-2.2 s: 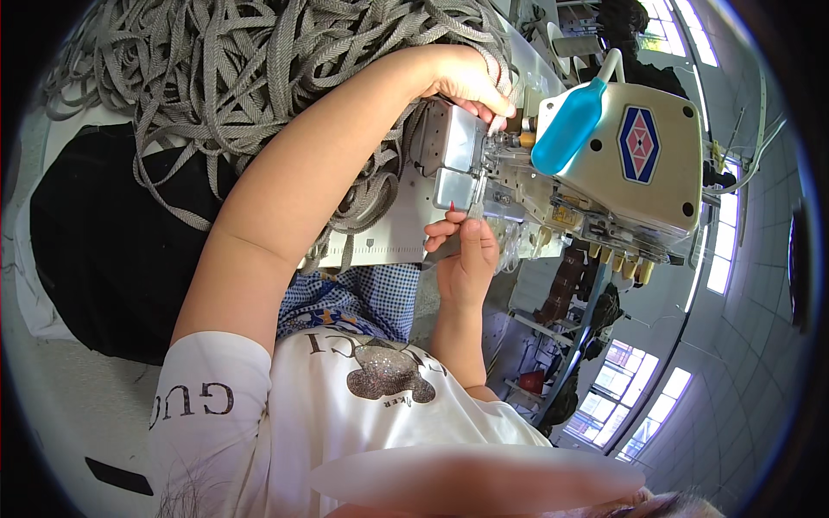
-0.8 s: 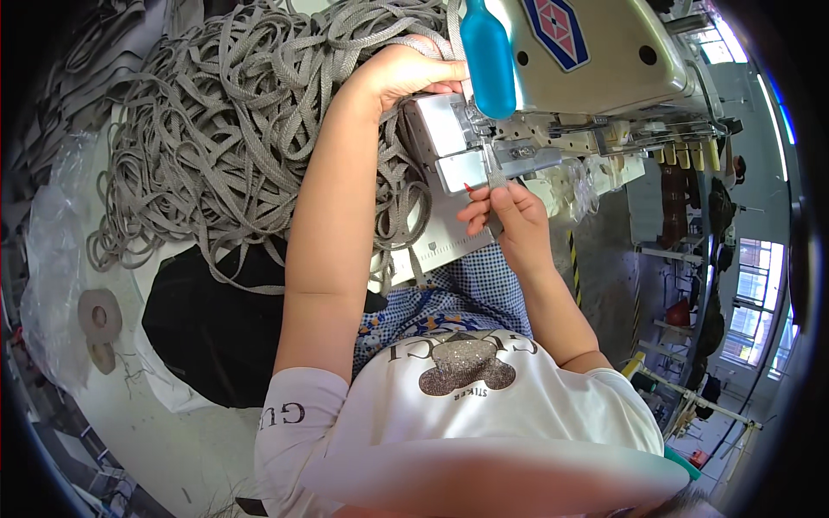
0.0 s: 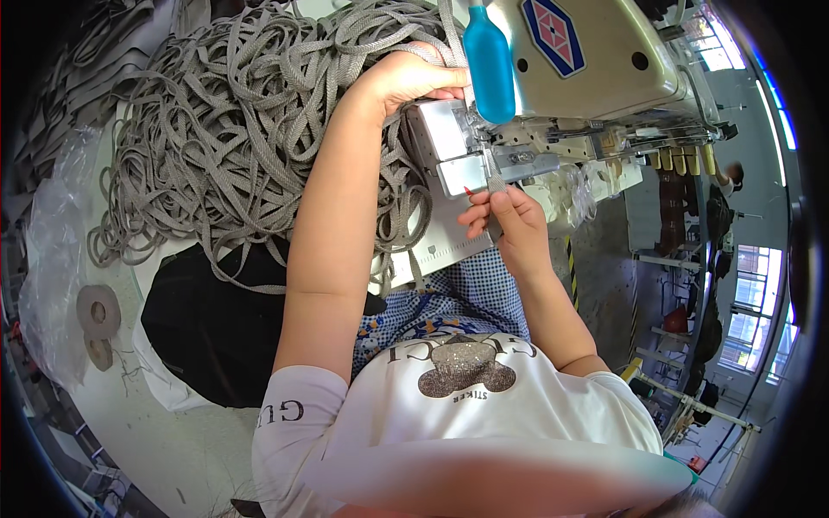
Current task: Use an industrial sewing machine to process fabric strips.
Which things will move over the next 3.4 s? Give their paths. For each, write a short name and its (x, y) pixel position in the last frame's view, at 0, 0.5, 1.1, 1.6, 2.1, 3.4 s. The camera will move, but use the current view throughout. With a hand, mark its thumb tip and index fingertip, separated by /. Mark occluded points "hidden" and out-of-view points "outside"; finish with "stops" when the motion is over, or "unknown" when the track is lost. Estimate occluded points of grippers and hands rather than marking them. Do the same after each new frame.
left hand: (472, 73)/(465, 80) (473, 73)/(465, 79) (476, 73)/(476, 79) stops

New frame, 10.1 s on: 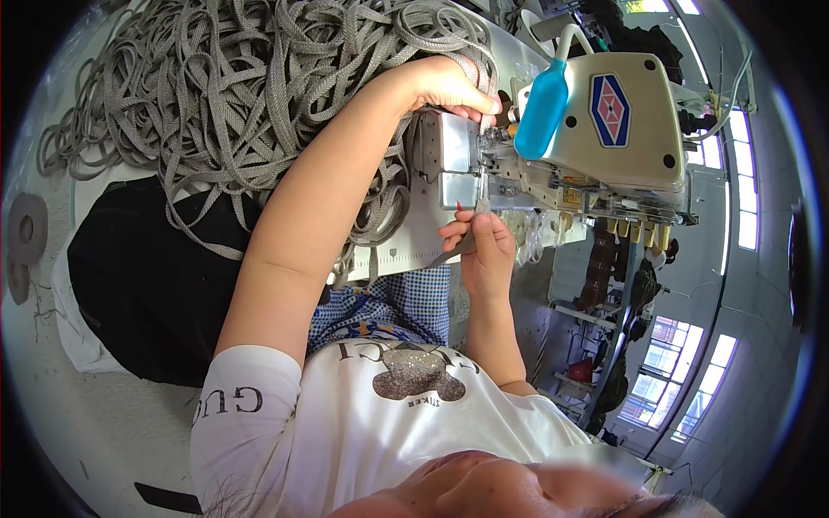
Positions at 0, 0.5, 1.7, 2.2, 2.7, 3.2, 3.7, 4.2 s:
left hand: (499, 110)/(493, 111) (499, 111)/(494, 111) (504, 110)/(495, 115) (502, 107)/(493, 111) (507, 95)/(495, 111) (501, 103)/(491, 113) stops

